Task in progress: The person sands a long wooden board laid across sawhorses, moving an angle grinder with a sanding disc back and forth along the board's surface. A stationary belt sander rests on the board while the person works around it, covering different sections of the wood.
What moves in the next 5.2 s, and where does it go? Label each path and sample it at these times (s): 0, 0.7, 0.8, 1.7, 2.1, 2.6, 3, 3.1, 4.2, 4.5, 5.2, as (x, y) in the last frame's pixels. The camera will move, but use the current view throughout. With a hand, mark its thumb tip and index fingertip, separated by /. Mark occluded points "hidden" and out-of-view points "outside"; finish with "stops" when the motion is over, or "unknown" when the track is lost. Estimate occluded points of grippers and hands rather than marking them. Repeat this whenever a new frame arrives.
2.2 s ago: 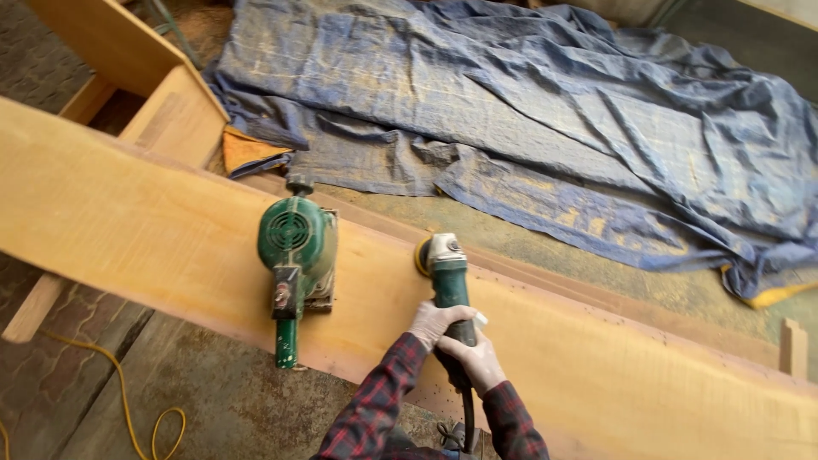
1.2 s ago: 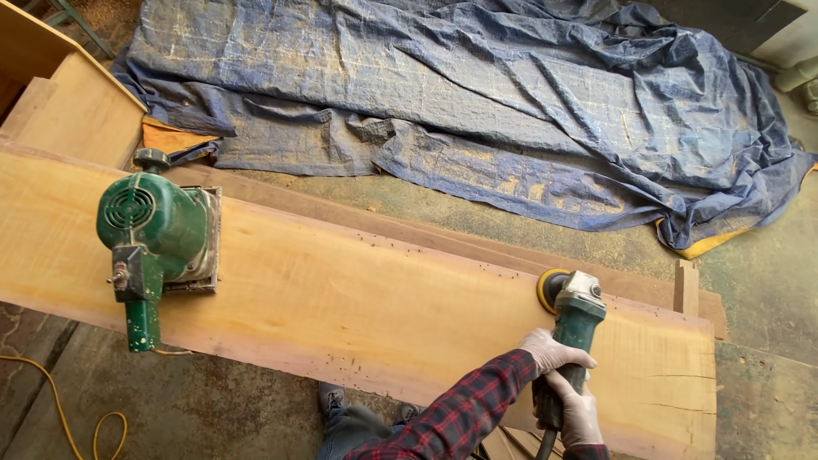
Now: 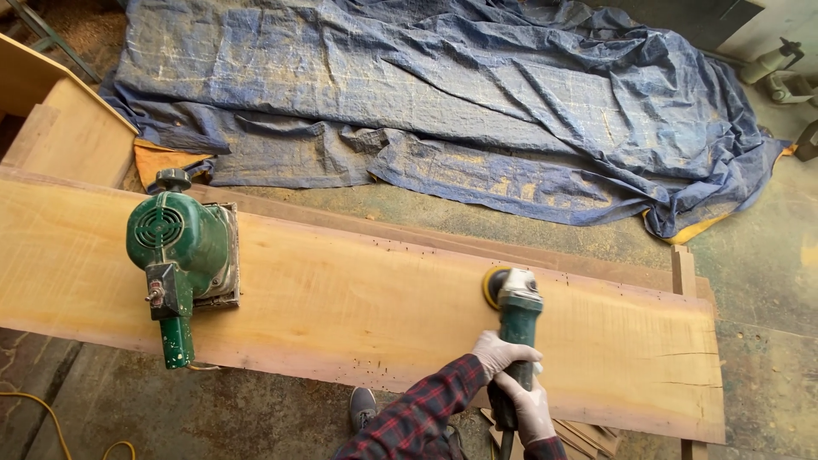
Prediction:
green angle grinder with yellow sanding disc: (516, 327) (451, 308) (423, 301) (552, 341) (483, 308) (397, 281) (538, 316) (574, 331) (388, 299) (311, 306) (393, 321)
left hand: (536, 356)/(529, 349) (472, 332)/(467, 326) (446, 323)/(440, 318) (571, 375)/(558, 365) (507, 335)/(497, 329) (422, 296)/(419, 295) (557, 343)/(545, 339) (593, 360)/(574, 354) (413, 314)/(407, 310) (338, 317)/(339, 316) (416, 346)/(409, 338)
right hand: (499, 374)/(501, 373) (443, 360)/(448, 356) (419, 354)/(426, 346) (531, 386)/(533, 384) (478, 359)/(481, 359) (396, 332)/(406, 324) (522, 361)/(519, 365) (553, 372)/(549, 378) (390, 350)/(398, 350) (319, 363)/(336, 352) (396, 376)/(403, 370)

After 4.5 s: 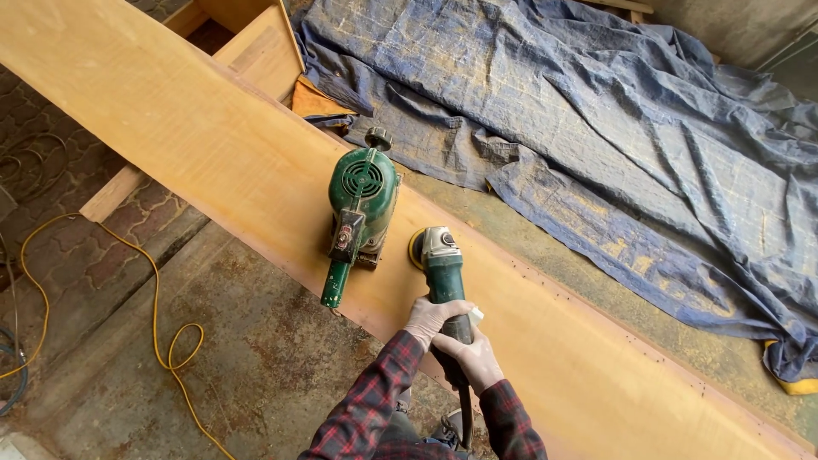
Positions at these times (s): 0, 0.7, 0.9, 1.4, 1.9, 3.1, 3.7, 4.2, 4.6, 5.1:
green angle grinder with yellow sanding disc: (445, 284) (509, 335) (451, 310) (521, 357) (456, 332) (477, 370) outside (558, 415) (578, 413) (604, 427)
left hand: (468, 307)/(462, 304) (528, 370)/(518, 358) (472, 340)/(468, 337) (528, 389)/(523, 377) (479, 367)/(471, 357) (498, 414)/(494, 402) outside outside/(569, 450) (592, 458)/(581, 439) outside/(608, 457)
right hand: (438, 338)/(447, 335) (493, 386)/(495, 383) (439, 363)/(444, 360) (484, 396)/(485, 397) (439, 386)/(448, 382) (451, 430)/(465, 415) outside (523, 458)/(525, 458) (542, 459)/(540, 454) outside

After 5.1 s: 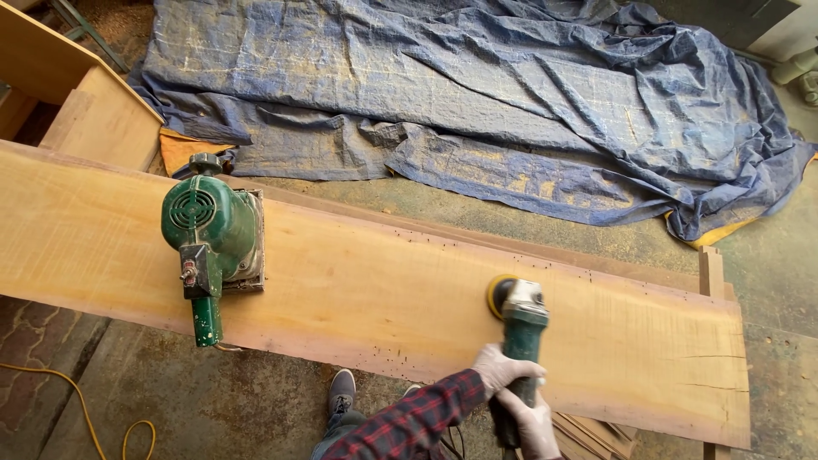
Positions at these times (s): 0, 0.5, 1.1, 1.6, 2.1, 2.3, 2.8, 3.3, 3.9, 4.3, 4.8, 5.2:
green angle grinder with yellow sanding disc: (520, 340) (487, 327) (527, 346) (434, 321) (560, 354) (559, 354) (453, 319) (322, 275) (534, 340) (474, 324) (348, 322) (489, 354)
left hand: (540, 373)/(532, 362) (508, 356)/(497, 344) (548, 381)/(540, 369) (461, 347)/(456, 340) (582, 391)/(569, 380) (580, 394)/(565, 382) (474, 347)/(464, 336) (347, 292)/(349, 289) (538, 379)/(526, 368) (483, 357)/(477, 347) (373, 344)/(371, 338) (500, 391)/(493, 380)
right hand: (504, 387)/(508, 382) (474, 385)/(479, 379) (512, 396)/(516, 385) (431, 381)/(439, 371) (541, 413)/(542, 406) (534, 424)/(537, 402) (443, 370)/(450, 367) (322, 331)/(336, 321) (504, 381)/(504, 374) (458, 375)/(462, 368) (348, 381)/(363, 371) (470, 409)/(473, 402)

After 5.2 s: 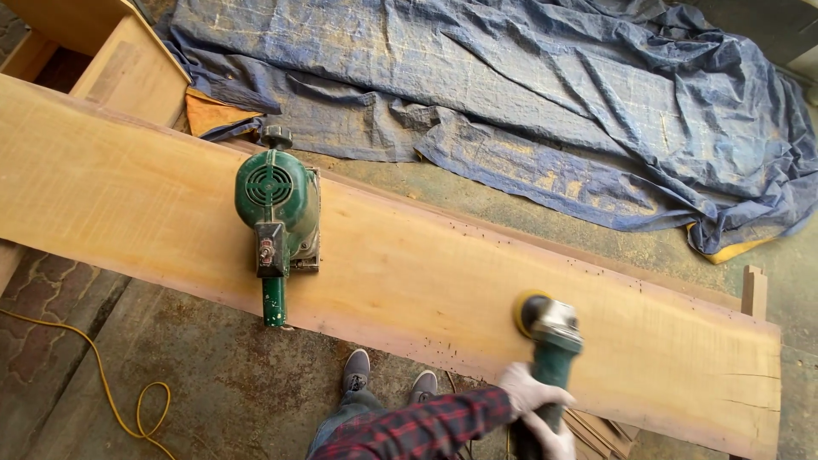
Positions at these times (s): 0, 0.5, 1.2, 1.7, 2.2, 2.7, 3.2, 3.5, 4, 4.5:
green angle grinder with yellow sanding disc: (551, 359) (503, 351) (455, 352) (616, 412) (539, 382) (383, 340) (476, 374) (450, 366) (521, 384) (488, 382)
left hand: (570, 399)/(557, 385) (526, 389)/(516, 376) (484, 389)/(478, 376) outside/(621, 440) (559, 426)/(545, 406) (409, 374)/(403, 359) (492, 416)/(482, 402) (476, 408)/(467, 393) (545, 429)/(533, 411) (525, 424)/(518, 410)
right hand: (527, 412)/(525, 404) (490, 413)/(491, 404) (449, 417)/(456, 399) outside/(586, 451) (508, 438)/(509, 430) (380, 404)/(395, 391) (465, 442)/(468, 430) (443, 431)/(451, 418) (502, 447)/(505, 437) (486, 448)/(492, 432)

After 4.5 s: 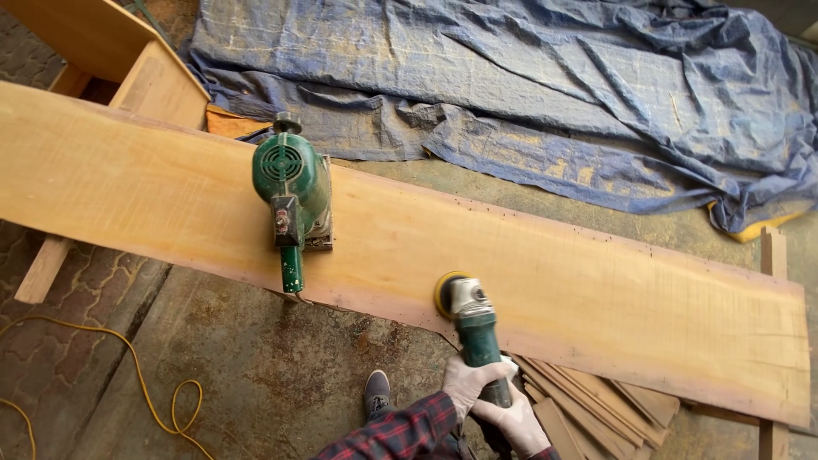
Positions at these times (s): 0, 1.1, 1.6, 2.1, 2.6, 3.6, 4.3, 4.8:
green angle grinder with yellow sanding disc: (477, 339) (485, 285) (508, 203) (458, 281) (465, 213) (432, 286) (432, 243) (418, 243)
left hand: (511, 372)/(505, 362) (533, 274)/(521, 272) (547, 208)/(528, 210) (498, 261)/(488, 261) (500, 211)/(489, 214) (471, 267)/(461, 265) (466, 234)/(458, 233) (451, 232)/(444, 230)
right hand: (477, 400)/(486, 388) (537, 327)/(522, 307) (539, 254)/(540, 254) (518, 309)/(500, 290) (506, 261)/(508, 256) (502, 315)/(472, 299) (484, 292)/(482, 281) (464, 285)/(461, 272)

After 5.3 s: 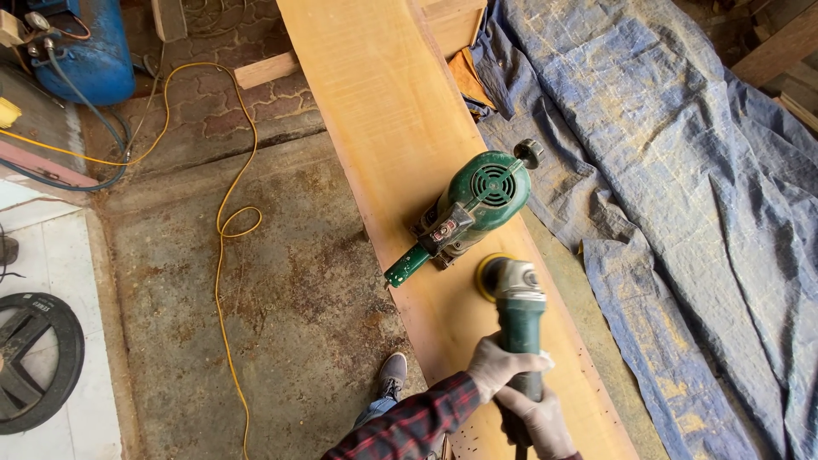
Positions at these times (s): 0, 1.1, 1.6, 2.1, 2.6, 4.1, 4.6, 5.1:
green angle grinder with yellow sanding disc: (519, 326) (552, 295) (538, 317) (498, 379) (558, 425) outside outside outside
left hand: (547, 366)/(538, 350) (576, 332)/(563, 319) (560, 354)/(547, 341) (532, 431)/(525, 411) outside outside outside outside
right hand: (498, 391)/(505, 395) (533, 352)/(533, 358) (517, 375)/(518, 380) (480, 450)/(491, 433) outside outside outside outside

